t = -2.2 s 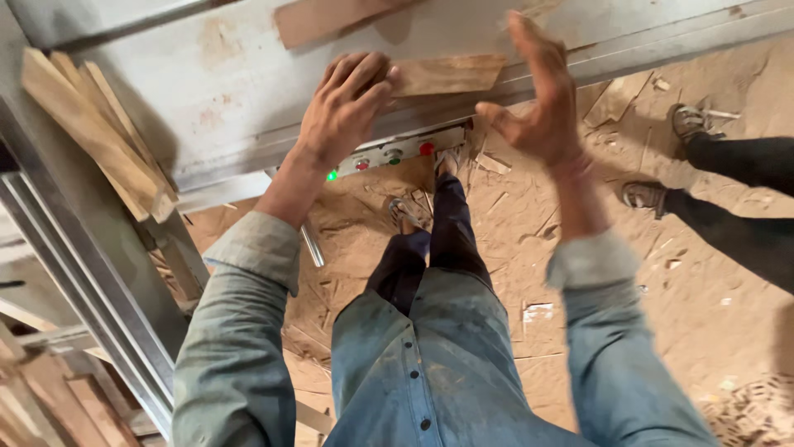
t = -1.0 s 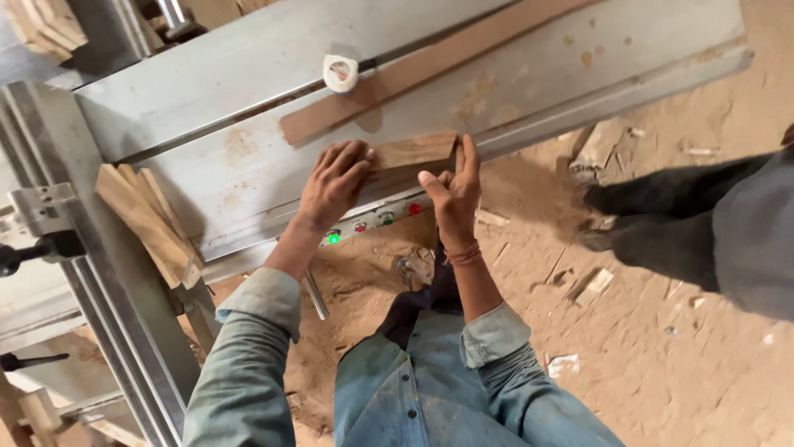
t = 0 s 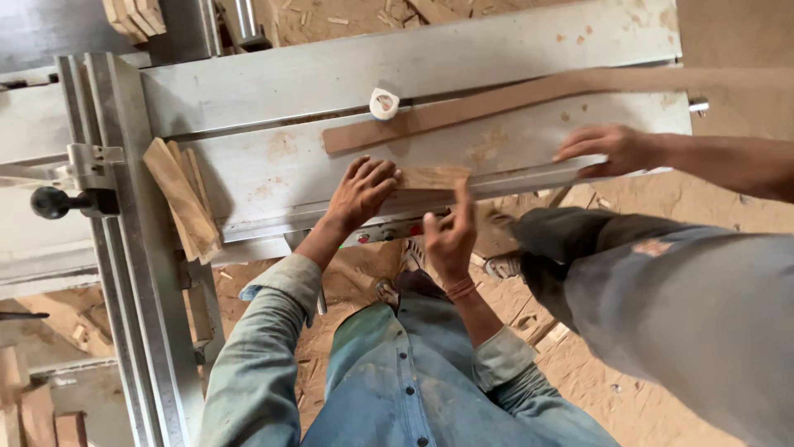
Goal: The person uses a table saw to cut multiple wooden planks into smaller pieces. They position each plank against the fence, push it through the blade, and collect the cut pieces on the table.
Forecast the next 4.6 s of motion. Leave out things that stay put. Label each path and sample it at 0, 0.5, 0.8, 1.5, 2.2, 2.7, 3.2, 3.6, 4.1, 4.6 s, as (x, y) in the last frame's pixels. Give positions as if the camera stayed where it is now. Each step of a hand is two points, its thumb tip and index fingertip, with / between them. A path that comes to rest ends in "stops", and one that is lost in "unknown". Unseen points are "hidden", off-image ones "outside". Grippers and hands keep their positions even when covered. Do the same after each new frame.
short tapered wooden piece: (429, 178) (439, 180) (440, 179) (395, 186) (380, 190) (389, 186) (398, 179) (391, 182) (377, 189) (383, 184)
left hand: (389, 190)/(397, 176) (387, 195)/(398, 180) (389, 196)/(396, 176) (370, 204)/(357, 186) (353, 211)/(345, 202) (367, 205)/(367, 187) (367, 206)/(373, 187) (369, 209)/(371, 192) (341, 227)/(331, 201) (128, 254)/(75, 256)
right hand: (432, 215)/(457, 183) (411, 210)/(412, 174) (419, 204)/(411, 173) (412, 215)/(408, 183) (406, 211)/(402, 184) (410, 208)/(404, 182) (412, 201)/(411, 178) (405, 208)/(407, 185) (398, 205)/(392, 174) (406, 217)/(408, 178)

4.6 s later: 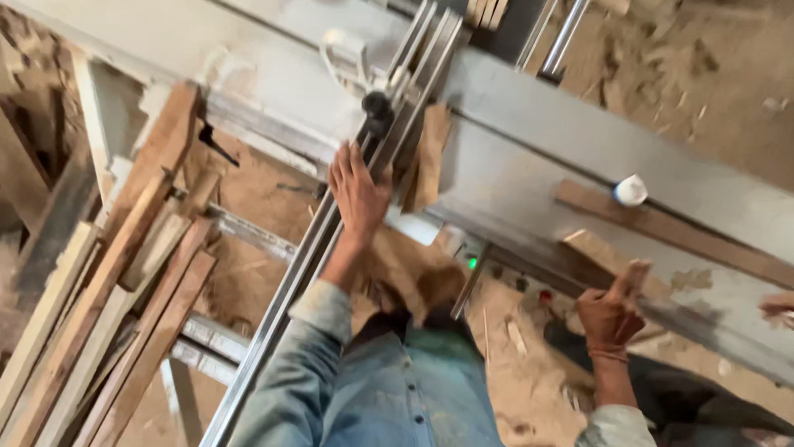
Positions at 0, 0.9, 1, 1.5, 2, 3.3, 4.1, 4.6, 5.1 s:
metal flip stop with black knob: (382, 87) (388, 121) (388, 119) (389, 119) (389, 117) (394, 113) (394, 111) (397, 102) (397, 101)
left hand: (385, 170)/(354, 145) (390, 149)/(377, 138) (378, 148)/(374, 140) (380, 148)/(373, 134) (379, 149)/(372, 135) (390, 154)/(377, 137) (384, 158)/(378, 146) (398, 154)/(384, 148) (404, 162)/(375, 143)
right hand: (604, 294)/(631, 266) (369, 128)/(394, 96) (363, 126)/(386, 102) (365, 126)/(374, 116) (369, 125)/(377, 109) (375, 127)/(381, 117) (377, 134)/(379, 126) (383, 128)/(388, 105) (373, 138)/(366, 127)

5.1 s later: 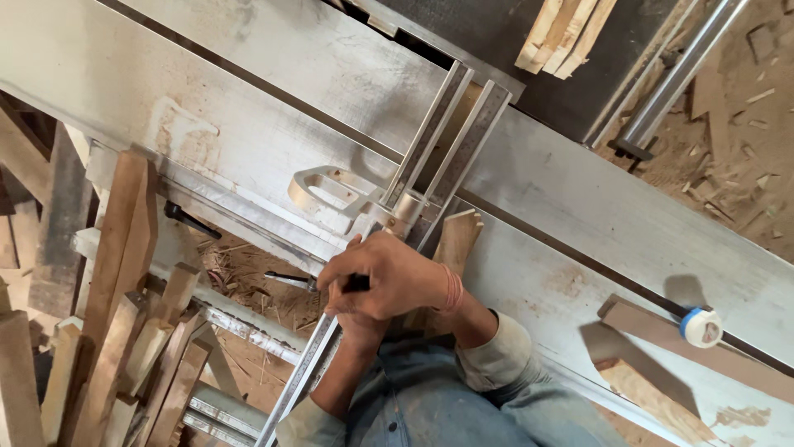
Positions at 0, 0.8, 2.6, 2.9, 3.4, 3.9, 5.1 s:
bunch of long wooden planks: (124, 372) (124, 372) (142, 439) (140, 428) (146, 390) (148, 365) (148, 365)
left hand: (387, 281)/(353, 248) (397, 261)/(377, 249) (107, 424)/(81, 433) (111, 423)/(90, 431) (127, 415)/(103, 413) (390, 352)/(380, 329) (439, 302)/(414, 250)
right hand: (334, 310)/(326, 291) (326, 255)/(334, 257) (337, 264)/(336, 248) (326, 315)/(321, 306) (372, 327)/(367, 319) (487, 282)/(497, 273) (456, 284)/(457, 280)

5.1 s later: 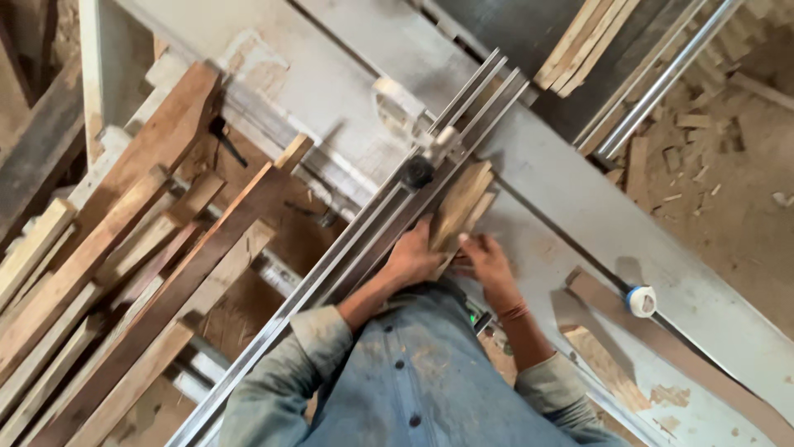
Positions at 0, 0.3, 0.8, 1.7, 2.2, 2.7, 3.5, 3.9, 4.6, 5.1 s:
short tapered wooden piece: (604, 366) (604, 366) (604, 366) hidden hidden hidden hidden hidden hidden (602, 342)
stack of short wooden pieces: (459, 214) (462, 213) (477, 210) (519, 22) (457, 78) (451, 81) (456, 62) (457, 60) (454, 76) (446, 76)
left hand: (445, 255)/(429, 212) (445, 269)/(430, 218) (459, 268)/(435, 235) (403, 193)/(402, 178) (362, 78)/(397, 89) (418, 106)/(417, 117) (430, 123)/(418, 104) (430, 124)/(424, 98) (426, 110)/(412, 104) (397, 70)/(400, 105)
right hand: (464, 238)/(461, 242) (452, 234)/(463, 229) (480, 236)/(467, 215) outside (460, 46)/(492, 28) (484, 53)/(483, 54) (490, 38)/(492, 44) (494, 40)/(494, 43) (622, 205)/(632, 199) (592, 380)/(603, 368)

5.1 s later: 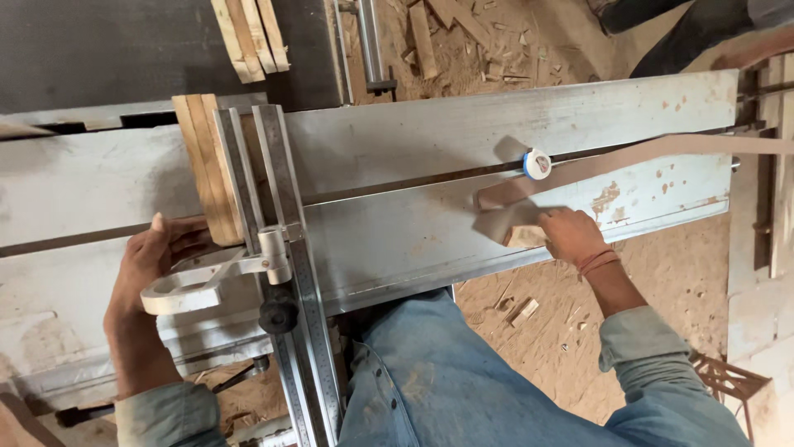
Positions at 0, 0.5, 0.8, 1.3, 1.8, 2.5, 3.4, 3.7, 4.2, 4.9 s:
short tapered wooden piece: (536, 235) (509, 178) (283, 102) (170, 130) (182, 145) (174, 156) (184, 149) stops
stack of short wooden pieces: (208, 169) (211, 167) (218, 163) (223, 185) (199, 130) (199, 151) (208, 148) (206, 145) (204, 148) (202, 139)
sliding saw table with aluminium fence: (263, 206) (263, 206) (263, 206) (263, 206) (263, 206) (263, 206) (263, 206) (263, 206) (274, 191) (279, 190)
left hand: (160, 214)/(203, 223) (152, 266)/(179, 221) (153, 220)/(213, 218) (155, 198)/(171, 191) (202, 210)/(198, 218) (213, 221)/(192, 214) (221, 227)/(200, 202) (223, 231)/(201, 201) (229, 223)/(202, 205) (228, 199)/(214, 204)
right hand: (550, 243)/(549, 227) (508, 184)/(509, 166) (298, 125)/(278, 120) (186, 160)/(176, 158) (224, 210)/(211, 196) (223, 191)/(196, 190) (236, 197)/(206, 195) (231, 201)/(194, 190) (225, 192)/(201, 185) (219, 201)/(180, 174)

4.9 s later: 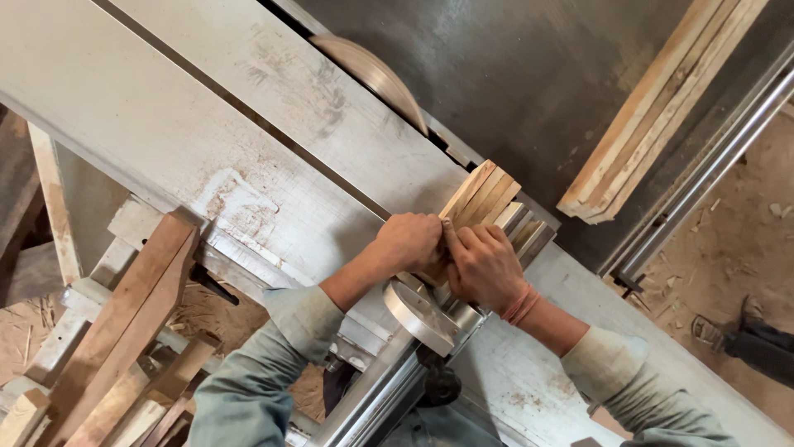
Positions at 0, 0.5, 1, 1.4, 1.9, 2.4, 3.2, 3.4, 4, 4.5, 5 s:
short tapered wooden piece: (459, 200) (459, 203) (462, 204) (460, 201) (453, 190) (483, 206) (528, 271) (562, 304) outside outside outside
stack of short wooden pieces: (476, 209) (477, 212) (480, 212) (477, 208) (470, 196) (500, 215) (542, 282) (572, 318) outside outside outside
sliding saw table with aluminium fence: (474, 276) (473, 277) (476, 278) (473, 274) (468, 263) (492, 277) (529, 318) stops
left hand: (441, 252)/(425, 243) (441, 254)/(426, 243) (442, 255)/(427, 242) (440, 255)/(426, 238) (433, 238)/(421, 231) (460, 251)/(446, 245) (525, 299)/(518, 266) (537, 326)/(536, 294) outside outside outside
right hand: (451, 262)/(447, 222) (452, 265)/(450, 233) (451, 266)/(450, 233) (450, 263)/(450, 234) (445, 250)/(442, 218) (480, 263)/(476, 230) (584, 257)/(592, 245) (600, 302)/(623, 291) outside outside outside

